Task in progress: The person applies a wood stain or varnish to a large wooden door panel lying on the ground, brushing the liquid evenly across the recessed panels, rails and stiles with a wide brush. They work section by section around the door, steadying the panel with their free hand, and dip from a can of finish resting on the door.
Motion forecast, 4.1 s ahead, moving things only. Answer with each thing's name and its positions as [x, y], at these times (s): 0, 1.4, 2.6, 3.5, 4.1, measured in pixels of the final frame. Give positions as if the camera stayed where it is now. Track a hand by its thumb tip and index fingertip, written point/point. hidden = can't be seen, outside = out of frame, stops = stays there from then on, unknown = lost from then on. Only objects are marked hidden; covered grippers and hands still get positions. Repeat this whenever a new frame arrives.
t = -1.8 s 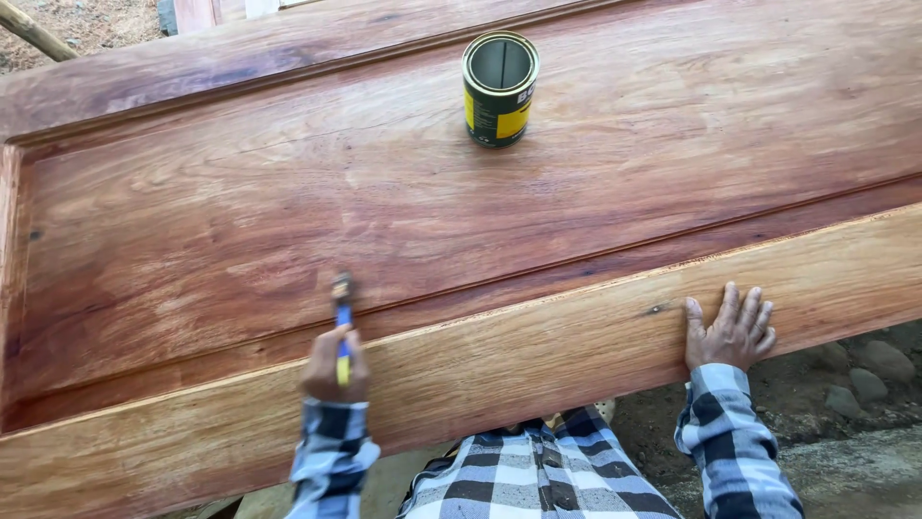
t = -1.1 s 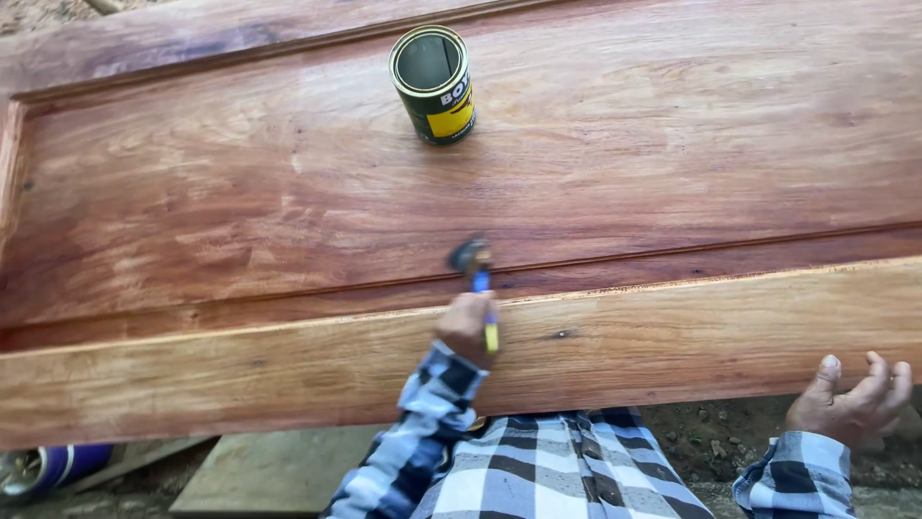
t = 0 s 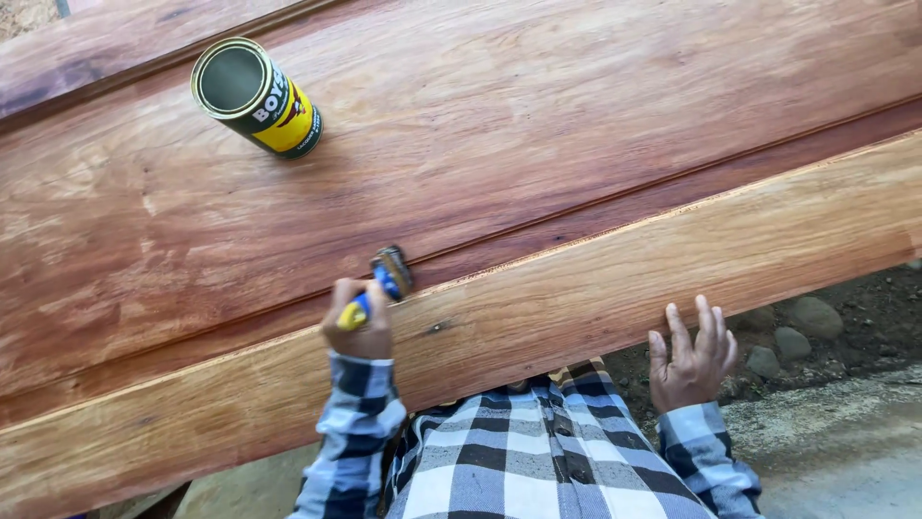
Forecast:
paintbrush with blue and yellow handle: [379, 285] [404, 266] [541, 208] [784, 120] outside
left hand: [368, 283]/[369, 292] [380, 259]/[384, 257] [516, 194]/[515, 194] [768, 102]/[759, 106] outside
right hand: [652, 332]/[671, 307] [657, 336]/[682, 317] [898, 239]/outside [891, 191]/outside [879, 186]/[910, 166]

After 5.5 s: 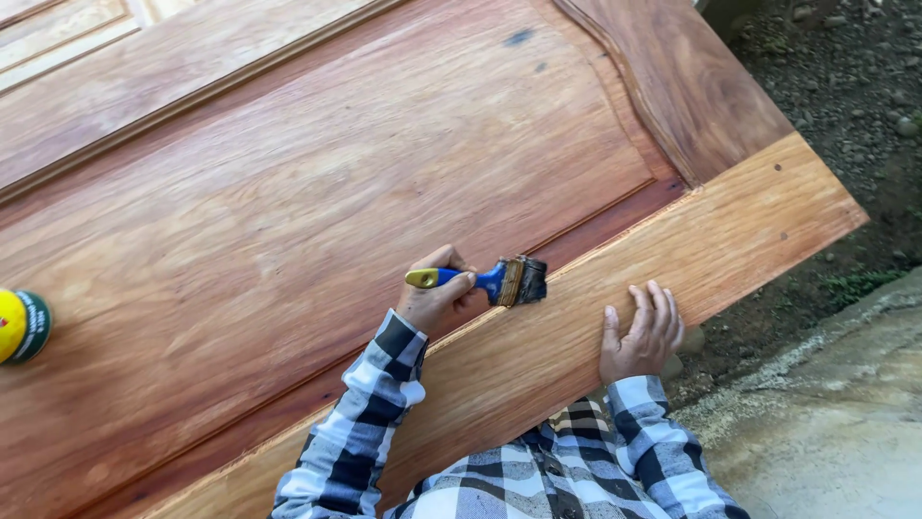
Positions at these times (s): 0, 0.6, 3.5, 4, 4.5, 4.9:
paintbrush with blue and yellow handle: [487, 281] [422, 318] outside outside outside outside
left hand: [474, 273]/[469, 277] [411, 327]/[408, 323] outside outside outside outside

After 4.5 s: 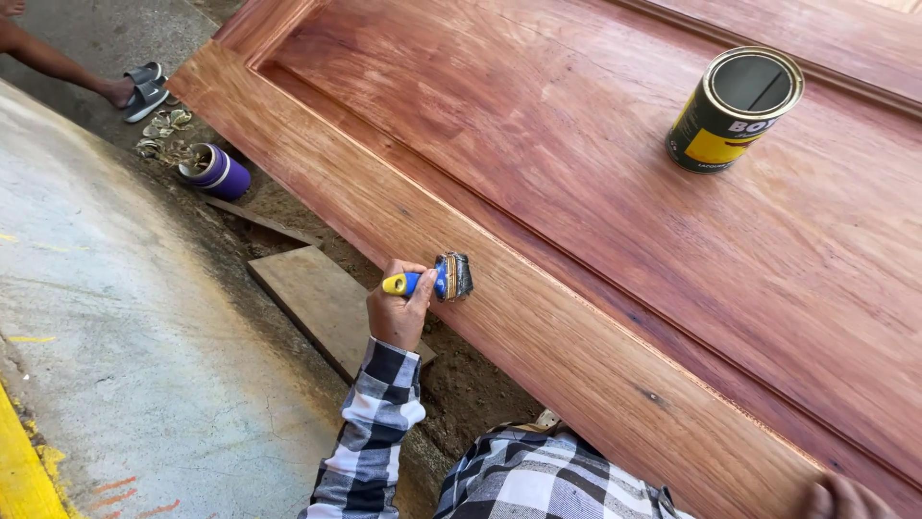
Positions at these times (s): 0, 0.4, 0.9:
paintbrush with blue and yellow handle: [432, 280] [506, 299] [482, 290]
left hand: [432, 270]/[424, 275] [506, 288]/[500, 292] [488, 284]/[482, 284]

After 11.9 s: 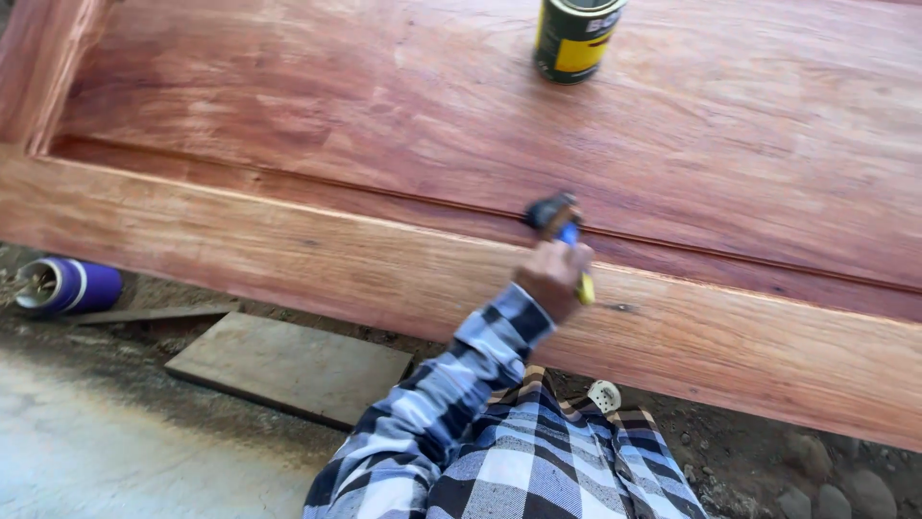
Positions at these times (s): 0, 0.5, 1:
paintbrush with blue and yellow handle: [566, 238] [624, 233] [493, 211]
left hand: [582, 261]/[578, 260] [614, 223]/[603, 220] [508, 209]/[500, 204]

